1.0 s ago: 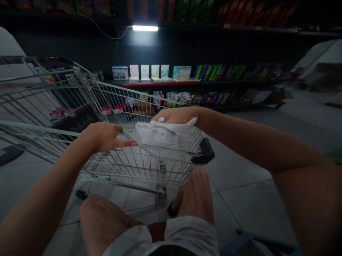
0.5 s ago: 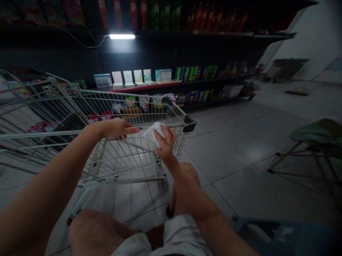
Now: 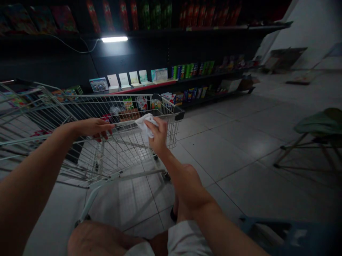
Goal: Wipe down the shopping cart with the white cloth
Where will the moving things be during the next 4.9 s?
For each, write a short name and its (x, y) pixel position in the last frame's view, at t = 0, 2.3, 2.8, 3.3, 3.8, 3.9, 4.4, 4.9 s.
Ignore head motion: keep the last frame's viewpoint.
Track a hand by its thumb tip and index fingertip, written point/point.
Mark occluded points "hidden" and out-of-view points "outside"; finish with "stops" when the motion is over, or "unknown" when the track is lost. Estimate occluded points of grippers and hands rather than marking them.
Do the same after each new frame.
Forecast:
white cloth: (145, 124) (111, 167) (154, 142) (154, 142) (157, 129) (157, 138) (165, 141) (164, 137)
metal wire shopping cart: (88, 135) (87, 132) (90, 134) (96, 134) (93, 138) (93, 138) (94, 140) (98, 137)
left hand: (117, 127)/(114, 136) (120, 124)/(115, 126) (122, 122)/(116, 125) (121, 127)/(110, 134) (114, 133)/(105, 138) (113, 133)/(104, 138) (103, 133)/(95, 143) (132, 118)/(124, 120)
right hand: (149, 135)/(143, 127) (109, 174)/(108, 175) (150, 145)/(150, 142) (151, 147)/(149, 148) (155, 133)/(152, 130) (154, 144)/(152, 144) (163, 144)/(162, 142) (164, 140)/(162, 136)

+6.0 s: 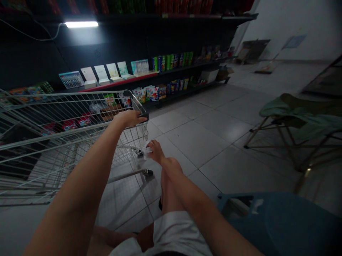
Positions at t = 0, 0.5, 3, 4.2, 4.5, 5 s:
white cloth: (148, 149) (153, 133) (139, 133) (122, 155) (108, 171) (110, 177)
metal wire shopping cart: (61, 144) hidden (36, 161) (7, 162) outside outside
right hand: (150, 152)/(146, 149) (155, 135)/(153, 129) (128, 133)/(125, 134) (121, 157)/(116, 149) (110, 172)/(103, 169) (112, 178)/(106, 178)

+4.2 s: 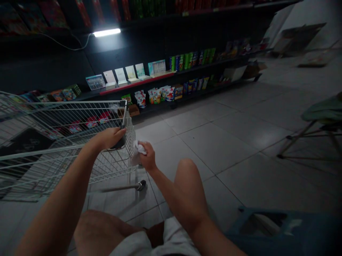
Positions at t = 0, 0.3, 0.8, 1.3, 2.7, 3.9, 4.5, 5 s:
white cloth: (138, 150) (125, 164) (127, 170) (141, 166) (120, 131) (131, 129) (132, 141) (133, 154)
metal wire shopping cart: (56, 146) (51, 147) (49, 148) (50, 147) (51, 148) (64, 144) stops
left hand: (126, 129)/(122, 138) (121, 129)/(117, 138) (119, 130)/(116, 138) (125, 139)/(112, 138) (112, 168)/(99, 171) (113, 146)/(109, 150) stops
right hand: (138, 152)/(134, 145) (127, 165)/(121, 162) (129, 171)/(123, 170) (144, 162)/(138, 160) (119, 139)/(117, 132) (130, 136)/(128, 128) (132, 150)/(131, 141) (132, 156)/(132, 147)

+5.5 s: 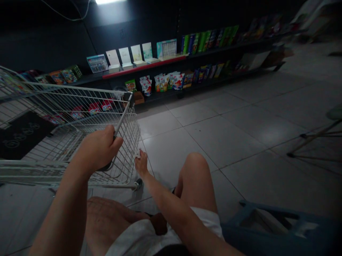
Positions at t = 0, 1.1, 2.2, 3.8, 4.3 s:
white cloth: (138, 154) (114, 135) hidden hidden (136, 101)
metal wire shopping cart: (60, 135) (43, 140) (39, 139) (86, 116) (105, 114)
left hand: (119, 136)/(113, 139) (79, 128)/(88, 135) (97, 170)/(92, 182) (114, 139)/(100, 143) (129, 140)/(113, 143)
right hand: (136, 155)/(136, 146) (113, 142)/(106, 135) unknown

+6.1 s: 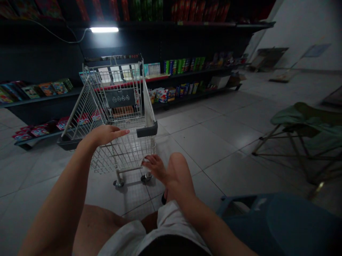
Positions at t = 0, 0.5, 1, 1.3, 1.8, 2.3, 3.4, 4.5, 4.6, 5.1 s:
white cloth: (145, 162) (157, 146) (159, 138) (145, 155) (158, 157) (167, 134) hidden (116, 164) (119, 172) (111, 191)
metal wire shopping cart: (115, 119) (116, 118) (115, 118) (115, 116) (117, 115) (115, 114) (111, 120) (113, 121) (112, 120) (107, 125)
left hand: (128, 132)/(122, 135) (128, 131)/(122, 135) (125, 132)/(119, 135) (124, 133)/(119, 136) (160, 126)/(147, 131) (152, 136)/(143, 134) (140, 140)/(125, 132) (115, 144)/(105, 155) (112, 146)/(103, 156) (86, 154)/(78, 166)
right hand: (149, 163)/(142, 163) (161, 146)/(158, 141) (160, 144)/(159, 137) (149, 156)/(146, 153) (157, 160)/(155, 153) (165, 139)/(166, 131) unknown

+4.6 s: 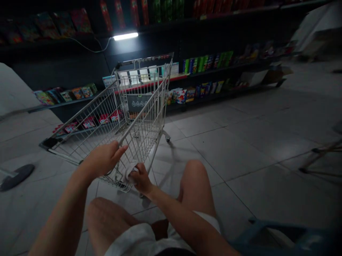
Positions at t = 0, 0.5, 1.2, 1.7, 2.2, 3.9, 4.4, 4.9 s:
white cloth: (131, 172) (123, 189) (134, 141) (146, 130) (124, 147) (136, 153) (132, 143) hidden
metal wire shopping cart: (126, 122) (121, 127) (119, 125) (118, 124) (117, 124) (118, 125) (118, 123) (114, 124)
left hand: (125, 147)/(116, 156) (101, 153)/(94, 163) (99, 149)/(94, 162) (98, 146)/(97, 161) (98, 148)/(96, 162) (118, 131)/(111, 137) (112, 132)/(107, 139) (110, 133)/(107, 139)
right hand: (127, 176)/(125, 173) (121, 189)/(119, 190) (132, 150)/(132, 143) (141, 136)/(141, 129) (125, 147)/(122, 146) (136, 157)/(136, 148) (131, 149)/(129, 143) unknown

